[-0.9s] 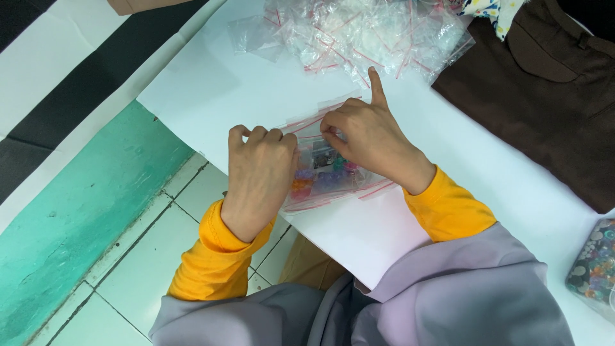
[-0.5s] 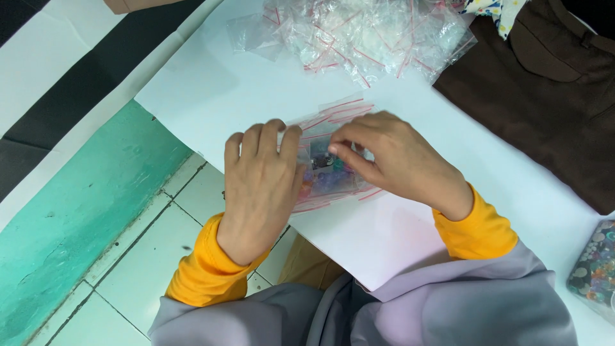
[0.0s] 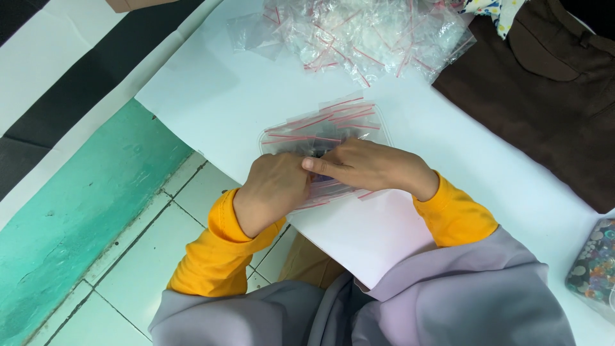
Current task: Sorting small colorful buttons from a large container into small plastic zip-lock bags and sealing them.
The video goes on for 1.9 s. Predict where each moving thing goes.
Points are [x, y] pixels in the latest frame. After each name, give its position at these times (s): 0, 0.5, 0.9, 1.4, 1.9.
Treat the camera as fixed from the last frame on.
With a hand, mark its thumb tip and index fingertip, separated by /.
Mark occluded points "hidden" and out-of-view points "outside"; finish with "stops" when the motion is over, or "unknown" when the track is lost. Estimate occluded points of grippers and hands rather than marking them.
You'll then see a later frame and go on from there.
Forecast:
clear plastic container of bagged buttons: [328, 154] [328, 154] [323, 141] [294, 93] [294, 95]
left hand: [303, 178]/[294, 190] [307, 185]/[282, 135] [296, 191]/[269, 144] [279, 135]/[239, 111] [315, 183]/[300, 180]
right hand: [305, 155]/[347, 186] [407, 154]/[403, 109] [409, 152]/[374, 120] [386, 85]/[349, 62] [357, 126]/[366, 97]

